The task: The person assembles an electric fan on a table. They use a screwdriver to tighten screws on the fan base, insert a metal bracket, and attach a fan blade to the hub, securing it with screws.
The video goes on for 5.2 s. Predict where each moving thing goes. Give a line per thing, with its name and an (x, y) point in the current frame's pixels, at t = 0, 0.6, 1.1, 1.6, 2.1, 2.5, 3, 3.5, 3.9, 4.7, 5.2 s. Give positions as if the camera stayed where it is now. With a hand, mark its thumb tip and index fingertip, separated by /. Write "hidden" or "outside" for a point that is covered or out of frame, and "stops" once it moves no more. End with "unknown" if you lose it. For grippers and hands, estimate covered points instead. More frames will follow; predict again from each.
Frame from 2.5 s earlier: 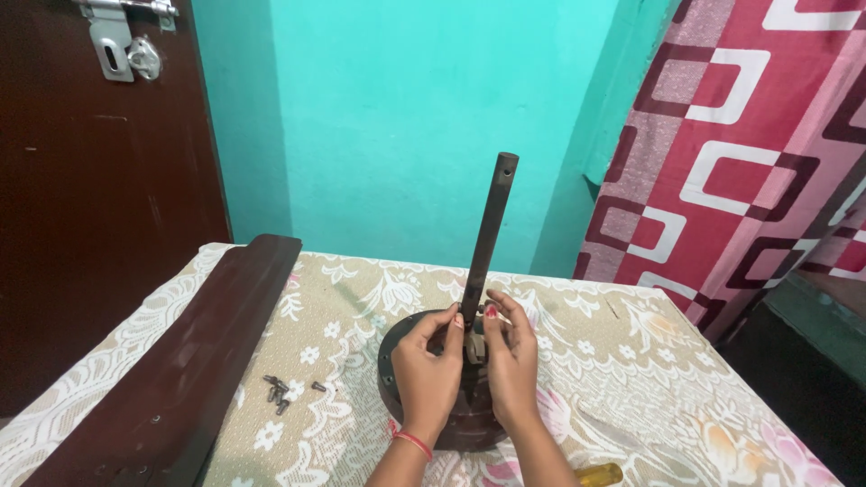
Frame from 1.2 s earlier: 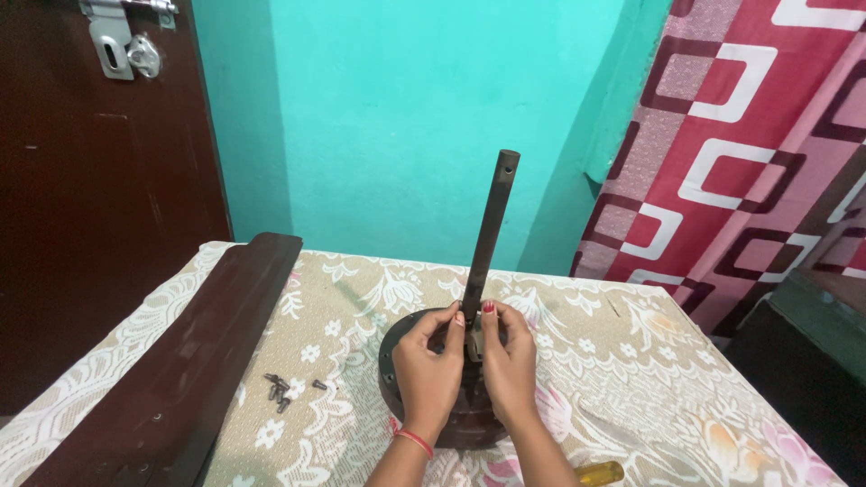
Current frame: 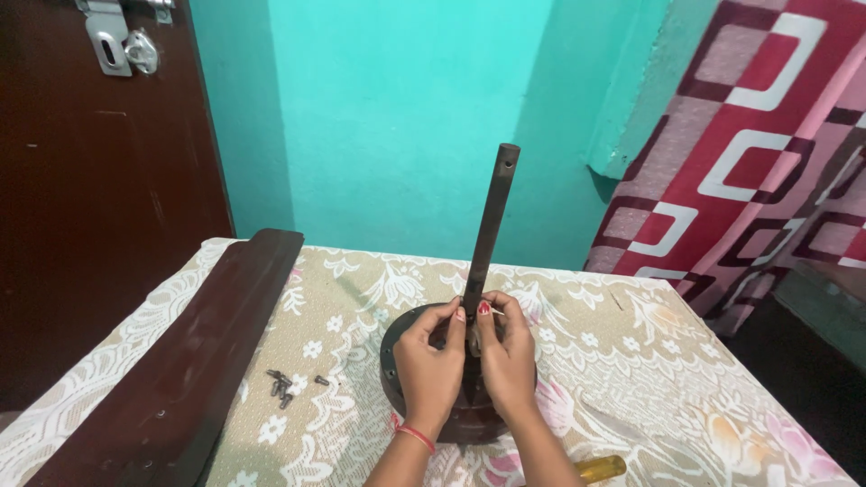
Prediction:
brown fan blade: (206, 356) (206, 356) (206, 356) (206, 356) (166, 391) (164, 386) (171, 385) (176, 381) (165, 372) (332, 239) (687, 354)
left hand: (459, 315)/(459, 302) (459, 314)/(459, 302) (463, 321)/(461, 308) (286, 339)/(276, 317) (265, 380)/(192, 342) (257, 371)/(196, 354) (265, 368)/(195, 349) (267, 376)/(193, 350) (261, 370)/(188, 335) (381, 341)/(276, 258) (610, 427)/(600, 325)
right hand: (481, 307)/(477, 300) (482, 307)/(477, 302) (485, 308)/(474, 306) (485, 313)/(517, 285) (245, 384)/(247, 341) (255, 366)/(262, 365) (261, 368)/(262, 361) (272, 382)/(266, 363) (274, 371)/(275, 355) (472, 322)/(461, 273) (620, 378)/(611, 333)

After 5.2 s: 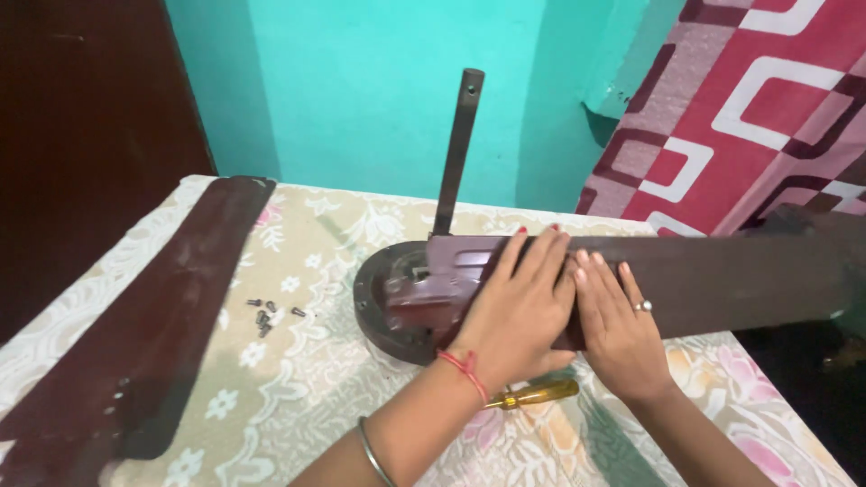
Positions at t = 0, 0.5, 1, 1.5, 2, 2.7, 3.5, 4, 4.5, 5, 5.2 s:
brown fan motor with downrod: (413, 291) (413, 291) (439, 314) (446, 305) (447, 303) (432, 304) (414, 300) (412, 297) (415, 296) (415, 301) (411, 292)
brown fan blade: (643, 284) (630, 321) (621, 332) (604, 317) (591, 313) (586, 317) (619, 325) (632, 317) (632, 321) (621, 325) (619, 317)
left hand: (568, 356)/(567, 258) (479, 284)/(458, 244) (380, 275)/(370, 270) (371, 277)/(371, 269) (375, 281)/(369, 276) (355, 277)/(358, 262) (447, 309)/(430, 268) (479, 345)/(443, 251) (448, 373)/(449, 260) (480, 346)/(444, 258) (481, 334)/(452, 269)
right hand: (587, 312)/(580, 268) (627, 339)/(595, 295) (590, 352)/(575, 299) (520, 318)/(490, 262) (507, 334)/(489, 284) (502, 343)/(463, 286) (535, 346)/(497, 280) (546, 318)/(508, 274) (545, 329)/(501, 285) (530, 338)/(483, 284) (524, 331)/(484, 278)

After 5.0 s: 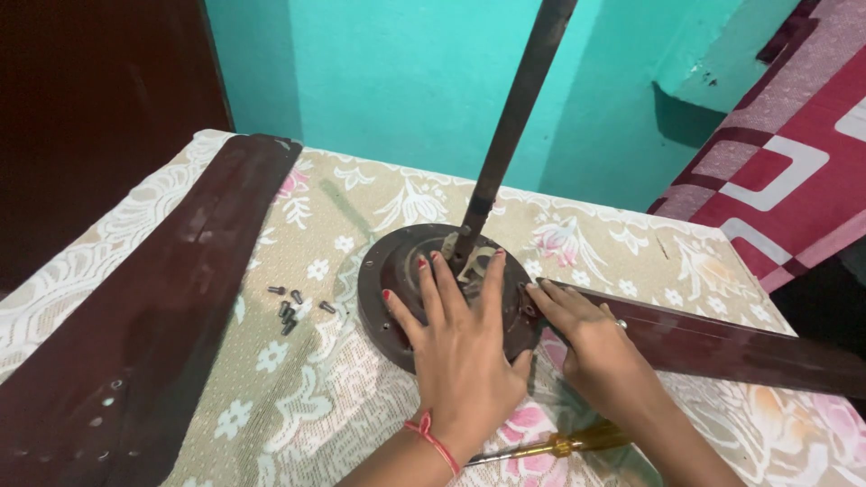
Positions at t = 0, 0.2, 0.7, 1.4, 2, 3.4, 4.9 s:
brown fan blade: (690, 344) (689, 333) (663, 330) (636, 321) (620, 311) (726, 345) (726, 345)
yellow-handled screwdriver: (558, 445) (558, 445) (558, 445) hidden hidden (599, 428) (594, 436)
short dark screw: (327, 307) (327, 307) (327, 307) (327, 307) hidden hidden (540, 278)
left hand: (526, 356)/(493, 247) (530, 344)/(503, 262) (550, 356)/(537, 318) (552, 357)/(541, 291) (545, 339)/(534, 301) (585, 457)/(577, 430) (572, 448)/(566, 430)
right hand: (579, 347)/(530, 279) (572, 339)/(531, 272) (549, 356)/(545, 272) (331, 298)/(297, 260) (332, 320)/(321, 307) (622, 307)/(620, 290) (545, 283)/(541, 272)

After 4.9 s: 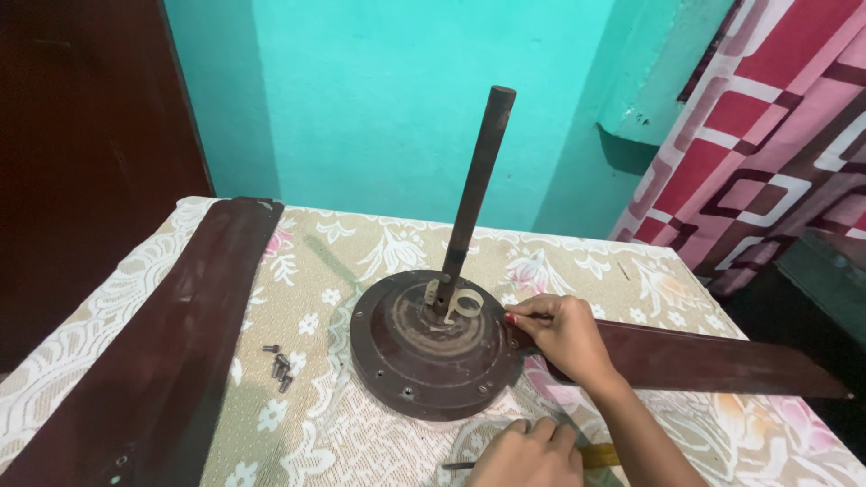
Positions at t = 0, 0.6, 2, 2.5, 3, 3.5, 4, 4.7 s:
yellow-handled screwdriver: (575, 459) (516, 411) (553, 234) (556, 235) (564, 216) (560, 201) (566, 191) (569, 183)
left hand: (556, 473)/(550, 457) (469, 432)/(472, 420) (551, 234)/(555, 155) (567, 238)/(567, 150) (562, 228)/(580, 143) (569, 215)/(570, 140) (570, 210)/(574, 139) (567, 208)/(577, 147)

